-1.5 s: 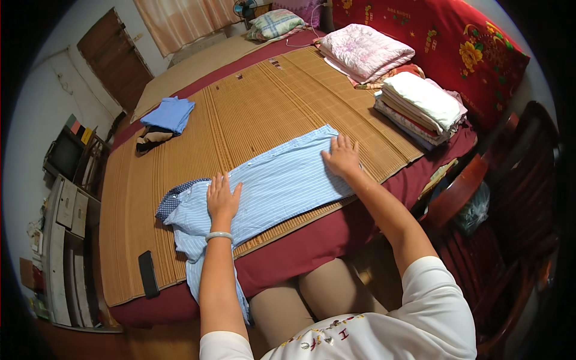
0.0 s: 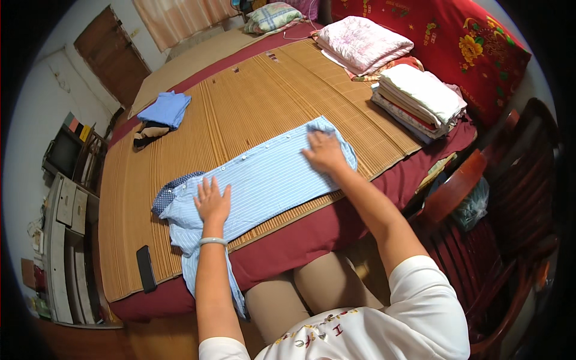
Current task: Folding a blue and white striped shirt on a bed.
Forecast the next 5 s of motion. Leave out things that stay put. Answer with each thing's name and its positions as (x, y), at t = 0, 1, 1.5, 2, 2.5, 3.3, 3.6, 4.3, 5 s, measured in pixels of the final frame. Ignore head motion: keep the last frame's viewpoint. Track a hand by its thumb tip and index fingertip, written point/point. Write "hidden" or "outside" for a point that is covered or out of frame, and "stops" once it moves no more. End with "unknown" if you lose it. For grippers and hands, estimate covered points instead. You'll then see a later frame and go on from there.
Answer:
right hand: (301, 152)/(309, 135) (297, 156)/(305, 138) (272, 171)/(277, 150) (274, 163)/(280, 144) (311, 145)/(321, 129) (317, 143)/(323, 130) stops

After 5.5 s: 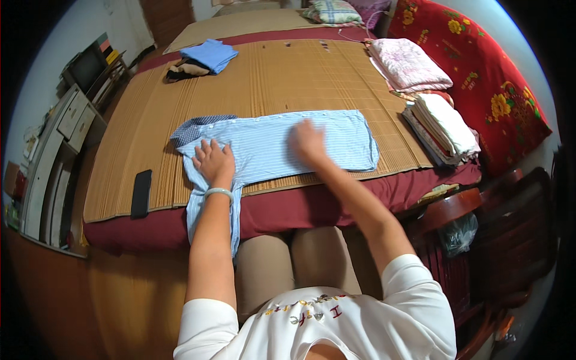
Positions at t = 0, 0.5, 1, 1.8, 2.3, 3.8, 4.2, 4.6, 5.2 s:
right hand: (294, 138)/(299, 130) (286, 152)/(294, 134) (346, 142)/(359, 129) (342, 127)/(353, 116) (284, 150)/(290, 132) (290, 139)/(298, 124) (347, 133)/(360, 123) (255, 157)/(263, 138) (335, 142)/(346, 128)

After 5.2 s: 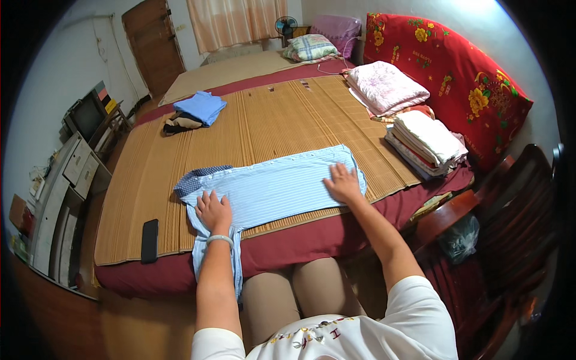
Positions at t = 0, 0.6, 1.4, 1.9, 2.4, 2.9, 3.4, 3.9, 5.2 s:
right hand: (322, 181)/(331, 166) (256, 213)/(259, 193) (337, 165)/(347, 153) (259, 205)/(261, 186) (344, 174)/(352, 161) stops

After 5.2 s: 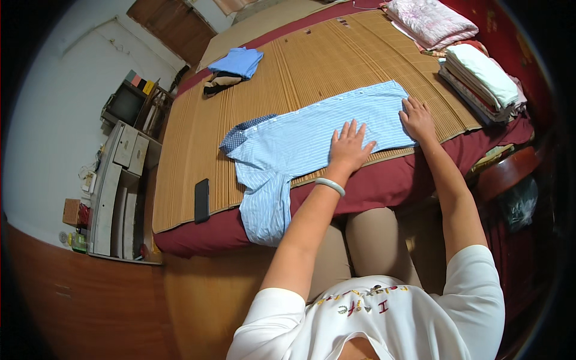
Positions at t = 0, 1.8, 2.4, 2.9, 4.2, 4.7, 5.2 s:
left hand: (369, 142)/(357, 124) (289, 145)/(271, 134) (297, 142)/(281, 130) (280, 149)/(264, 140) (274, 152)/(263, 142) unknown
right hand: (401, 112)/(406, 99) (404, 112)/(408, 99) (404, 110)/(408, 98) (396, 106)/(402, 99) (334, 132)/(341, 114) (350, 116)/(356, 98) (329, 130)/(335, 113)

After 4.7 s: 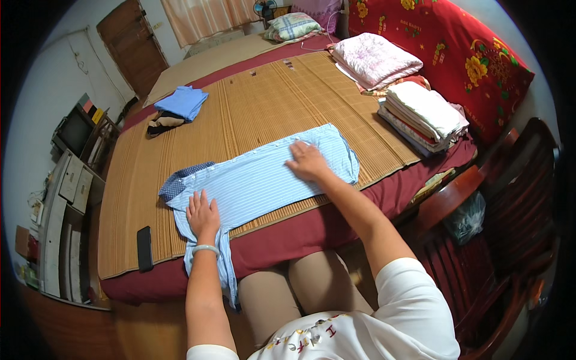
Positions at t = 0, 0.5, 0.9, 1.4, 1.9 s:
right hand: (289, 162)/(296, 144) (268, 177)/(274, 160) (259, 187)/(260, 168) (315, 143)/(329, 131) (233, 200)/(230, 181)

